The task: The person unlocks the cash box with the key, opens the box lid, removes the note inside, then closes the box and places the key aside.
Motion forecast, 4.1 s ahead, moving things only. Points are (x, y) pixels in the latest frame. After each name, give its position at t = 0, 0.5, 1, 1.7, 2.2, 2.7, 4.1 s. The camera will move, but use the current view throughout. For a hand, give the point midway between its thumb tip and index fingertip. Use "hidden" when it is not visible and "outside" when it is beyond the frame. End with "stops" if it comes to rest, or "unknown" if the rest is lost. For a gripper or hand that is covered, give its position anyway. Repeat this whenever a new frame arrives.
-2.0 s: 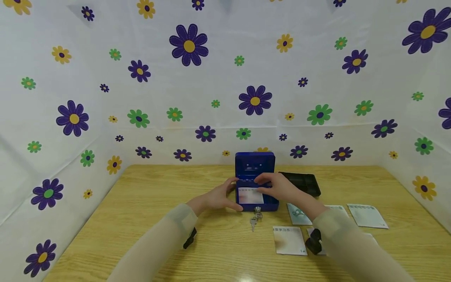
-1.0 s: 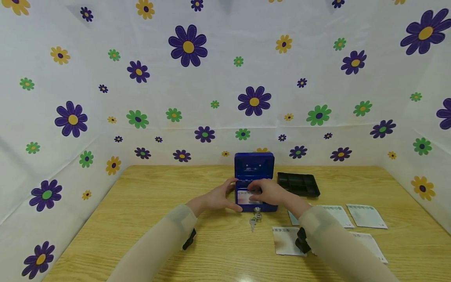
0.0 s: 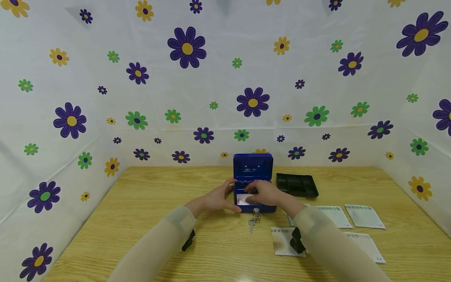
pink paper note: (246, 199) (246, 199) (246, 199) (248, 198) (258, 190) (289, 193) (402, 250)
right hand: (246, 194) (246, 196) (245, 196) (244, 193) (251, 179) (280, 180) (381, 230)

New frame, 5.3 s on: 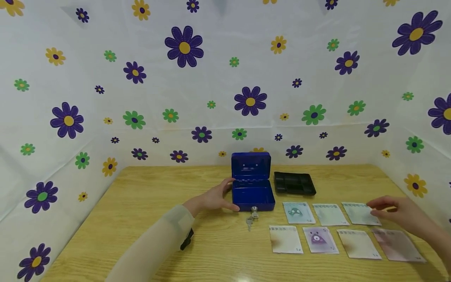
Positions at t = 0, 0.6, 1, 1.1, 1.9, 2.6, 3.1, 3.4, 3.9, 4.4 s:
black coin tray: (295, 183) (295, 183) (295, 183) (295, 183) (293, 183) (295, 172) (279, 177) (266, 181) (253, 189) (252, 192)
right hand: (365, 206) (311, 180) (297, 180) (295, 181) (294, 184) (297, 174) (282, 179) (268, 183) (257, 189) (254, 191)

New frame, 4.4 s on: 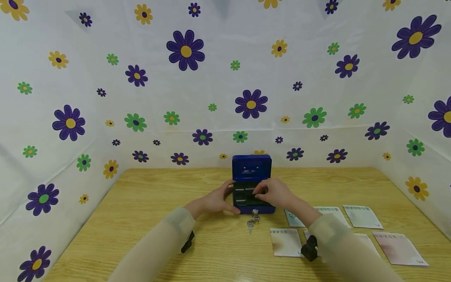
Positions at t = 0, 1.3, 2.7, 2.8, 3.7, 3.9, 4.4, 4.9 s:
blue metal cash box: (253, 186) (253, 186) (254, 189) (254, 192) (254, 196) stops
left hand: (240, 193) (237, 191) (237, 170) (237, 174) (241, 202) stops
right hand: (255, 194) (271, 173) (271, 169) (272, 173) (271, 201) stops

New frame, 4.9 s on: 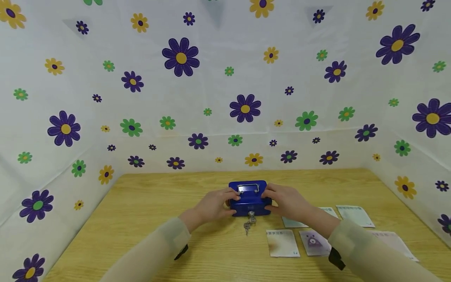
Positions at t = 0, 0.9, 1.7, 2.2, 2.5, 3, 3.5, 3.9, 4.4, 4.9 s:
silver keys on a ring: (249, 223) (249, 223) (249, 224) (248, 223) (249, 223) (249, 222) (250, 225) (251, 231) (242, 243) (241, 242)
right hand: (264, 203) (257, 215) (251, 219) (251, 219) (252, 219) (252, 219) (254, 225) (252, 228) (242, 238) (241, 236)

